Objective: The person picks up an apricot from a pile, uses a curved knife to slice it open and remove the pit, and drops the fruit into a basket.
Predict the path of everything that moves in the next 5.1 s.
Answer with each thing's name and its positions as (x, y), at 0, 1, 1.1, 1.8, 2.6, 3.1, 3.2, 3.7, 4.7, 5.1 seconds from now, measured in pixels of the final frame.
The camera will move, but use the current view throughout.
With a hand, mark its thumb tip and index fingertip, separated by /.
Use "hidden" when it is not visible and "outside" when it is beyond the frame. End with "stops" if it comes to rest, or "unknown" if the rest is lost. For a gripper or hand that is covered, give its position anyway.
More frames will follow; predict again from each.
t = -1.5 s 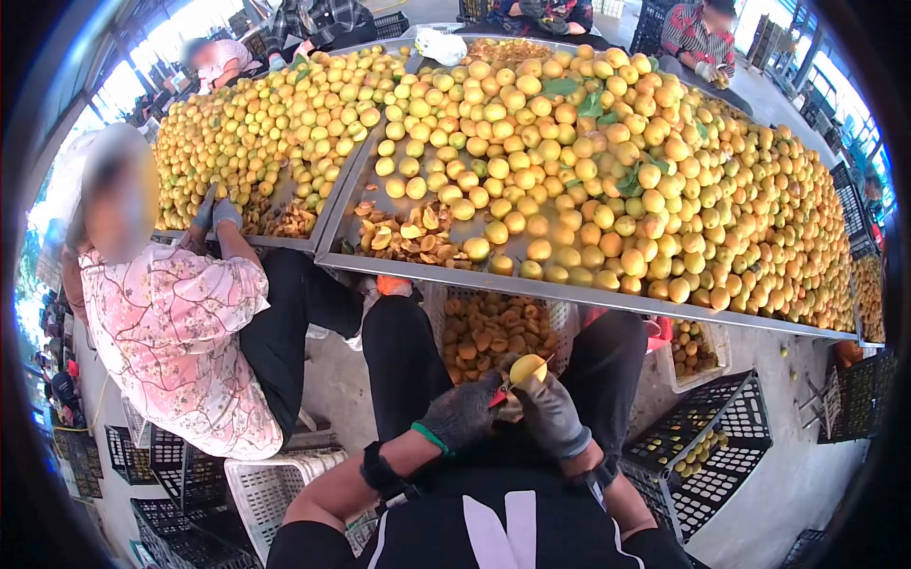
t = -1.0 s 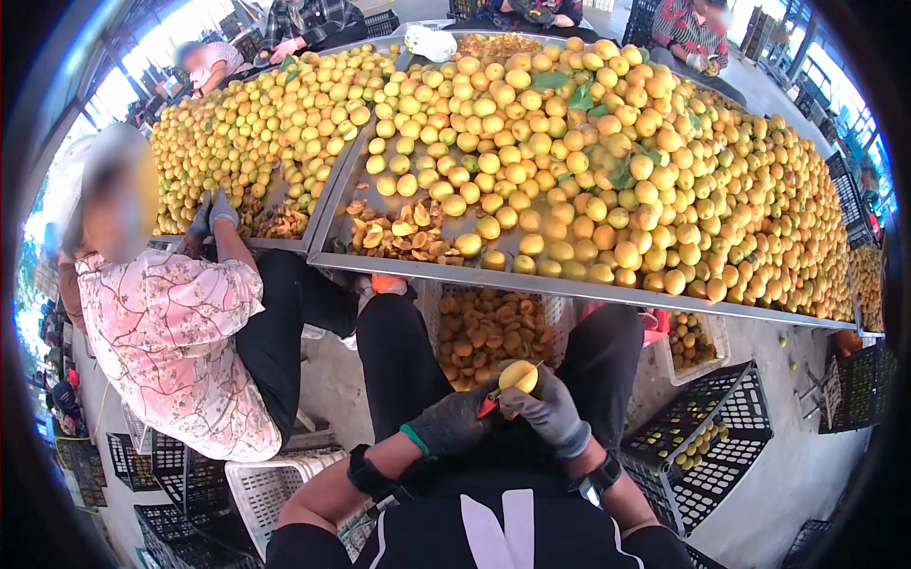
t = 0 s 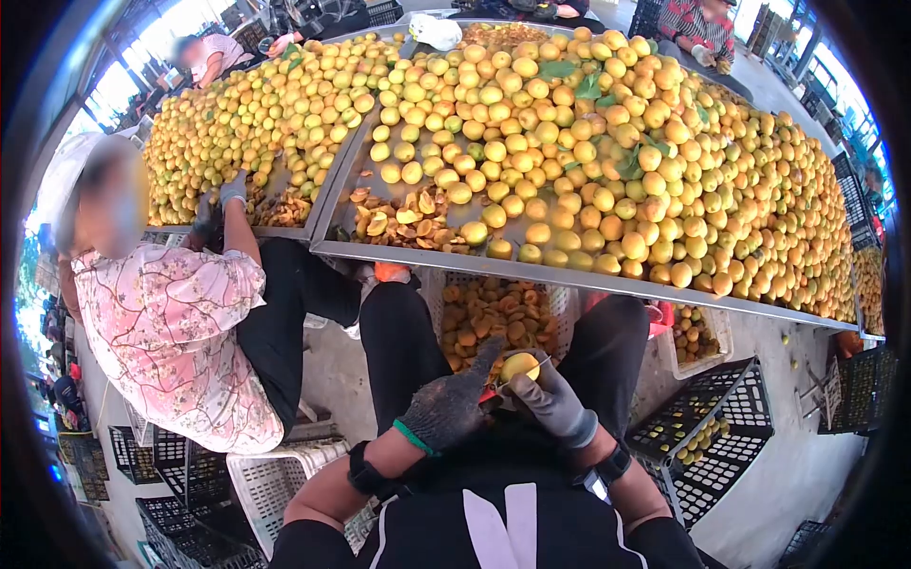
curved knife with red handle: (495, 391) (493, 379) (495, 383) (502, 411) (495, 420) (502, 402) (504, 399) (498, 388) (493, 419) (503, 375)
yellow-green apricot: (520, 368) (545, 355) (544, 359) (538, 384) (527, 398) (527, 387) (532, 381) (557, 372) (523, 411) (533, 373)
left hand: (492, 402)/(490, 341) (507, 402)/(501, 378) (509, 403)/(502, 383) (506, 420)/(504, 386) (500, 429)/(495, 399) (501, 410)/(503, 382) (508, 410)/(509, 385) (510, 415)/(502, 400) (498, 429)/(500, 408) (500, 388)/(502, 353)
right hand: (518, 381)/(514, 361) (578, 340)/(544, 329) (577, 345)/(542, 328) (546, 401)/(524, 356) (533, 418)/(511, 373) (519, 405)/(509, 367) (525, 394)/(518, 362) (560, 391)/(554, 346) (498, 435)/(502, 395) (514, 374)/(527, 351)

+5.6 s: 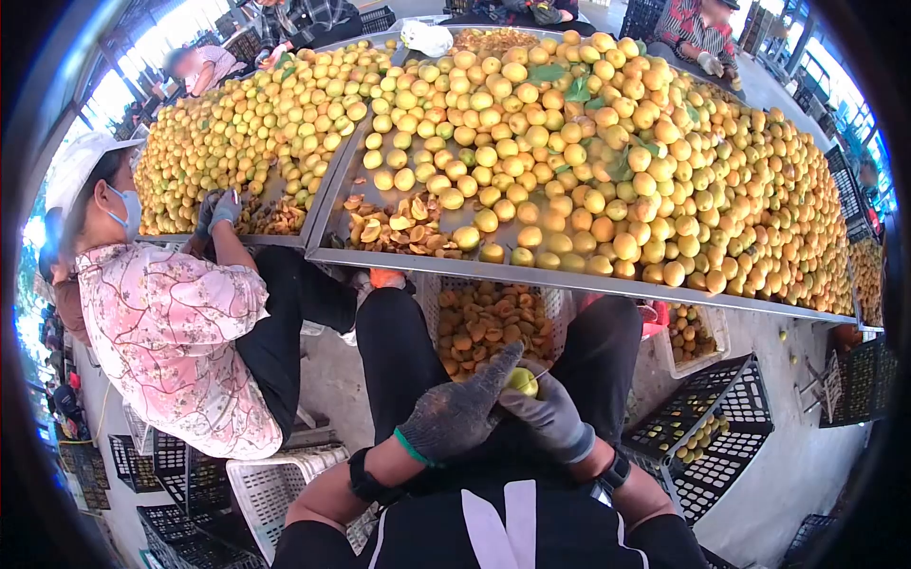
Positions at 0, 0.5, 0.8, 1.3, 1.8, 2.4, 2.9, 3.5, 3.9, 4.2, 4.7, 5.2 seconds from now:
curved knife with red handle: (492, 390) (489, 405) (493, 394) (496, 391) (491, 375) (480, 354) (490, 390) (485, 410) (487, 416) (488, 414) (501, 401) (514, 390)
yellow-green apricot: (521, 383) (519, 391) (517, 378) (517, 379) (504, 424) (529, 370) (532, 379) (524, 401) (515, 404) (513, 403) (514, 392) (515, 380)
left hand: (500, 408)/(510, 349) (508, 412)/(518, 360) (498, 407)/(502, 349) (495, 402)/(494, 337) (500, 410)/(511, 379) (499, 379)/(491, 348) (504, 419)/(507, 396) (506, 433)/(512, 397) (496, 433)/(502, 403) (506, 432)/(517, 400) (498, 405)/(503, 384) (499, 402)/(502, 374)
right hand: (506, 393)/(502, 364) (499, 401)/(497, 362) (507, 395)/(508, 361) (509, 388)/(508, 365) (491, 443)/(484, 408) (540, 375)/(528, 347) (516, 401)/(524, 357) (502, 428)/(507, 384) (493, 425)/(496, 389) (487, 424)/(494, 380) (486, 405)/(492, 364) (495, 390)/(497, 347)

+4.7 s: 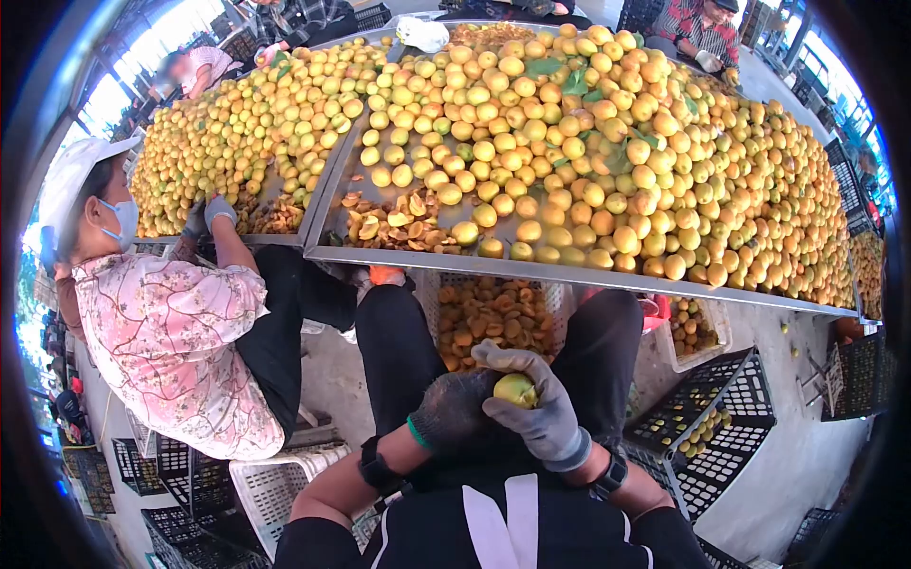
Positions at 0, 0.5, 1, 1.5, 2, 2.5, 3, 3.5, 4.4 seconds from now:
curved knife with red handle: (502, 400) (515, 387) (527, 376) (505, 353) (484, 339) (488, 380) (492, 396) (493, 397) (514, 394)
yellow-green apricot: (515, 391) (516, 378) (519, 375) (517, 383) (537, 365) (535, 372) (526, 383) (536, 382) (522, 382)
left hand: (499, 403)/(504, 382) (500, 400)/(503, 371) (498, 384)/(498, 335) (501, 392)/(516, 349) (500, 368)/(491, 328) (506, 400)/(495, 389) (511, 414)/(508, 388) (514, 419)/(511, 396) (498, 409)/(497, 378)
right hand: (486, 404)/(492, 363) (496, 389)/(498, 345) (498, 383)/(505, 350) (494, 392)/(508, 361) (547, 366)/(539, 346) (529, 395)/(526, 353) (516, 412)/(508, 359) (528, 410)/(519, 360) (503, 407)/(504, 354)

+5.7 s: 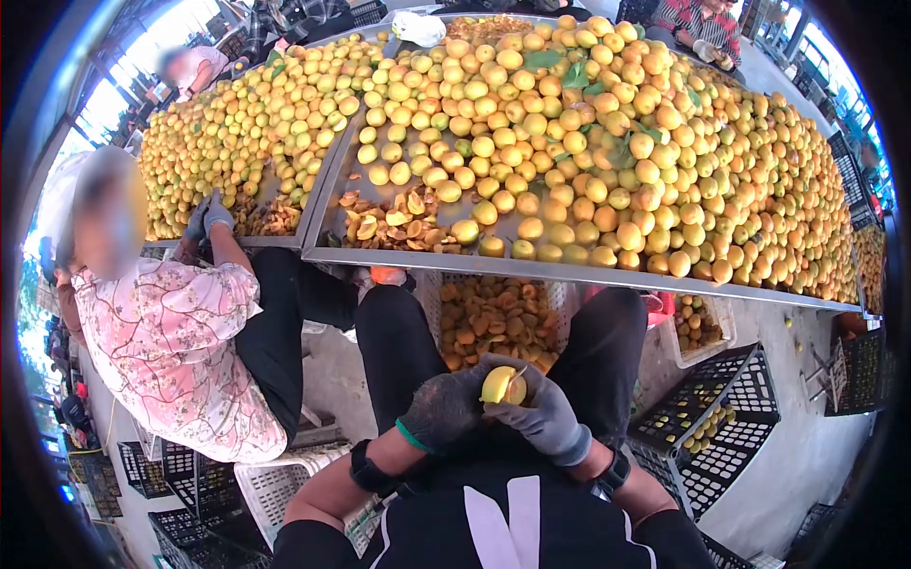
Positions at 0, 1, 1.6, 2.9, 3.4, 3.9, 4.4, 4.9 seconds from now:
curved knife with red handle: (510, 380) (479, 334) (492, 349) (499, 376) (518, 377) (518, 371) (518, 374) hidden
yellow-green apricot: (504, 387) (546, 357) (550, 353) (512, 359) (515, 373) (511, 374) (506, 377) (508, 362)
left hand: (494, 408)/(494, 368) (501, 361)/(491, 369) (503, 378)/(494, 365) (492, 383)/(485, 368) (490, 393)/(487, 372) (492, 384)/(493, 361) (498, 397)/(500, 356) (497, 375)/(497, 347)
right hand: (486, 411)/(490, 362) (564, 338)/(536, 336) (533, 365)/(536, 344) (517, 375)/(514, 354) (534, 377)/(527, 360) (526, 377)/(523, 361) (520, 379)/(516, 360) (512, 374)/(537, 367)

